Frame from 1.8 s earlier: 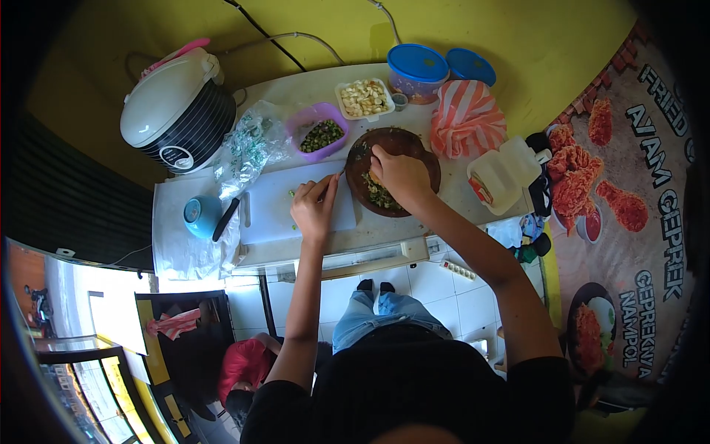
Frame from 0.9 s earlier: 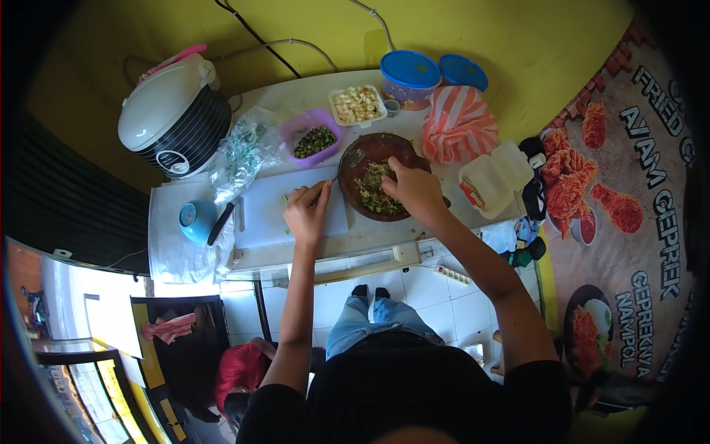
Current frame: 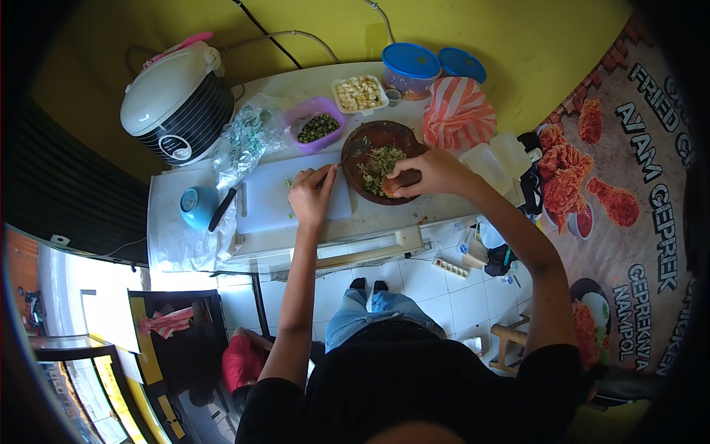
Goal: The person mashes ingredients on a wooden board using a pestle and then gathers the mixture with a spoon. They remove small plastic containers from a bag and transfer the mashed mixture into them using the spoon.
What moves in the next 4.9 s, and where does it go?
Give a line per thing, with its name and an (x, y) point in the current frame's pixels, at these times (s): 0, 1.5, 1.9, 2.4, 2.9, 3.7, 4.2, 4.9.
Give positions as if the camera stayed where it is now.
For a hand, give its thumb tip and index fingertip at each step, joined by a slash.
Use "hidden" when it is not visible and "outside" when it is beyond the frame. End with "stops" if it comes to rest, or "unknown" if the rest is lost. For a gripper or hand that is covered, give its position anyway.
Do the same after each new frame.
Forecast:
wooden pestle: (404, 181) (369, 166) (386, 154) (396, 155) (396, 153) (423, 151) (397, 154) (395, 159)
right hand: (400, 195)/(399, 180) (359, 172)/(368, 159) (375, 163)/(385, 148) (390, 169)/(394, 154) (387, 165)/(391, 152) (415, 127)/(417, 135) (385, 152)/(391, 138) (385, 148)/(393, 142)

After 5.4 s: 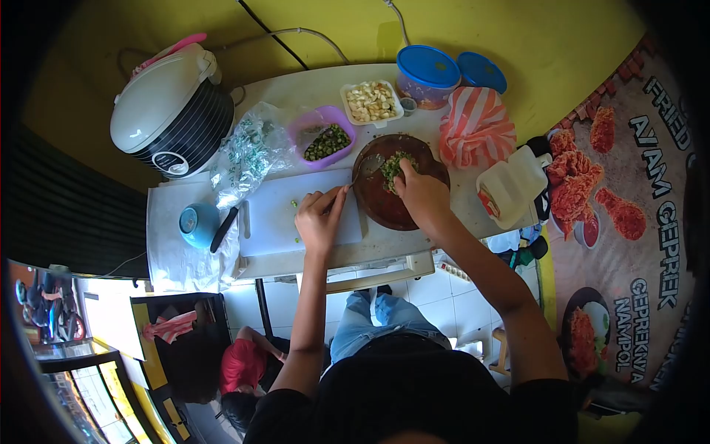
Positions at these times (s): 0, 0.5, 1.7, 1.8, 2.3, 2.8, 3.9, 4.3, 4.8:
wooden pestle: (401, 183) (404, 184) (391, 175) (393, 181) (413, 183) (409, 155) (401, 168) (387, 181) (393, 174)
right hand: (398, 178)/(402, 164) (398, 180)/(403, 163) (387, 167)/(388, 160) (388, 169)/(390, 162) (405, 179)/(411, 165) (396, 139)/(404, 139) (391, 159)/(400, 155) (379, 178)/(384, 161) (378, 165)/(386, 152)

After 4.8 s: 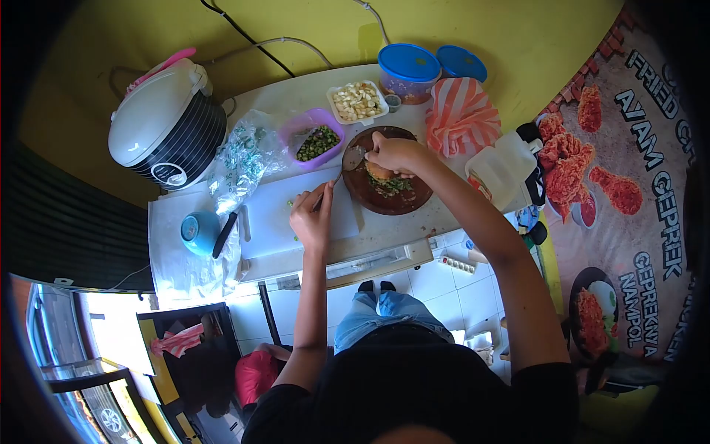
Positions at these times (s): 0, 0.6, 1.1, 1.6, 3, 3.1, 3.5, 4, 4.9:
wooden pestle: (383, 168) (378, 180) (399, 182) (394, 171) (394, 169) (394, 171) (409, 141) (382, 190) (400, 186)
metal spoon: (339, 175) (340, 175) (341, 175) (343, 174) (343, 175) (342, 175) (339, 175) (339, 169) (359, 187)
left hand: (329, 187)/(324, 185) (329, 186)/(325, 185) (330, 187)/(325, 185) (331, 186)/(326, 184) (331, 186)/(326, 185) (330, 187)/(326, 185) (328, 186)/(323, 184) (326, 185)/(322, 183) (347, 197)/(340, 194)
right hand: (368, 160)/(375, 147) (367, 179)/(369, 160) (390, 185)/(391, 166) (385, 170)/(386, 153) (384, 171)/(386, 154) (385, 174)/(389, 157) (396, 121)/(402, 128) (372, 173)/(374, 166) (399, 189)/(406, 166)

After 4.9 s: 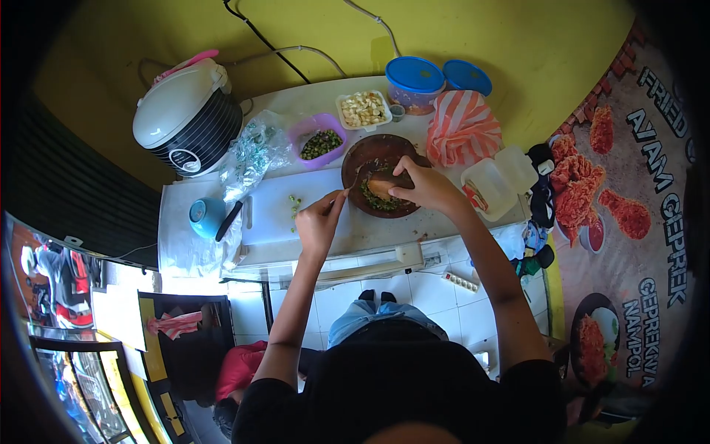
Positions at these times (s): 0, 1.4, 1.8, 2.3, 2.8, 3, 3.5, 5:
wooden pestle: (393, 188) (390, 176) (386, 177) (388, 179) (392, 178) (390, 177) (388, 176) (394, 171)
metal spoon: (353, 185) (358, 197) (357, 206) (351, 201) (349, 199) (354, 198) (364, 199) (377, 207)
left hand: (341, 193)/(335, 191) (355, 208)/(354, 206) (353, 213)/(352, 212) (331, 218)/(337, 209) (332, 210)/(339, 199) (336, 209)/(341, 201) (348, 214)/(353, 205) (367, 209)/(373, 203)
right hand: (391, 191)/(399, 169) (386, 180)/(400, 168) (386, 179)/(400, 168) (389, 176)/(399, 163) (392, 174)/(404, 165) (391, 175)/(403, 166) (385, 174)/(398, 167) (392, 166)/(401, 158)

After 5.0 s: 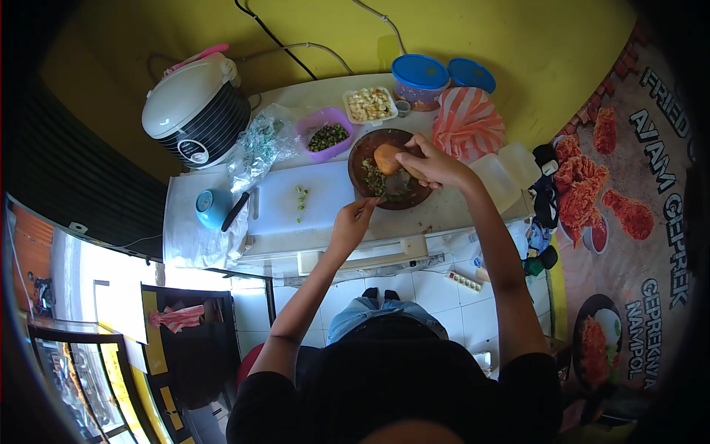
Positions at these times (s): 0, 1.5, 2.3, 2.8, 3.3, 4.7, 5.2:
wooden pestle: (399, 162) (408, 176) (415, 174) (400, 188) (414, 184) (437, 133) (431, 133)
metal spoon: (383, 198) (369, 181) (359, 187) (368, 187) (352, 175) (378, 167) (380, 179)
left hand: (373, 199)/(379, 195) (356, 191)/(367, 187) (349, 194)/(355, 190) (360, 197)/(362, 191) (345, 189)/(345, 182) (367, 172)/(374, 165) (365, 178)/(373, 172)
right hand: (398, 157)/(407, 150) (410, 184)/(415, 169) (418, 187)/(420, 167) (400, 195)/(405, 185) (423, 176)/(422, 172) (450, 131)/(447, 129) (442, 130)/(440, 129)

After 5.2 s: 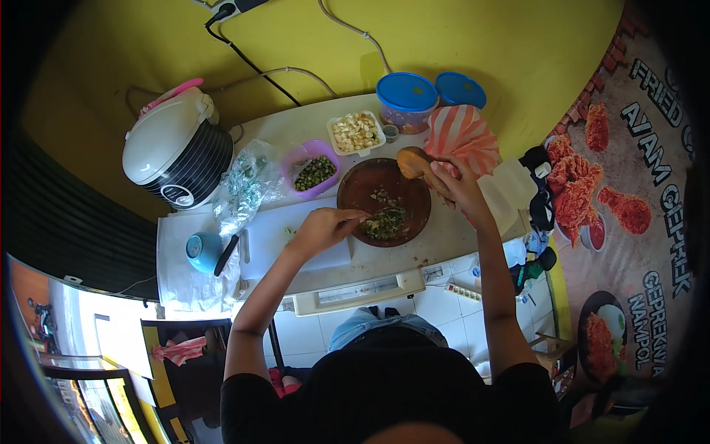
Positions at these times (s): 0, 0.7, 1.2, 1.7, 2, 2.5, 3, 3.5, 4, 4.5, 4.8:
wooden pestle: (423, 166) (387, 166) (390, 188) stops
metal spoon: (372, 216) (354, 218) (353, 218) (345, 220) (345, 220) (345, 220) (345, 220) (345, 220) (345, 220) hidden hidden
clear printed bag of small plastic containers: (238, 194) (238, 194) (238, 194) (238, 194) (242, 192) (252, 234) (247, 224) (224, 233) (240, 230) (257, 244) (258, 247)
left hand: (356, 219)/(363, 210) (339, 227)/(339, 217) (337, 230)/(334, 212) (275, 214)/(258, 198) (252, 217)/(249, 212) (235, 263)/(229, 251) (223, 249)/(218, 233) (206, 239)/(209, 220) (208, 238)/(203, 224) (219, 245)/(220, 241) (214, 252)/(225, 246)
right hand: (435, 164)/(432, 160) (397, 178)/(399, 161) (399, 201)/(401, 176) (397, 234)/(398, 224) (388, 259)/(387, 249) (294, 243)/(286, 226) (253, 222)/(256, 208) (216, 217)/(203, 225) (313, 182)/(310, 170) (303, 217)/(295, 217) (304, 236)/(295, 233)

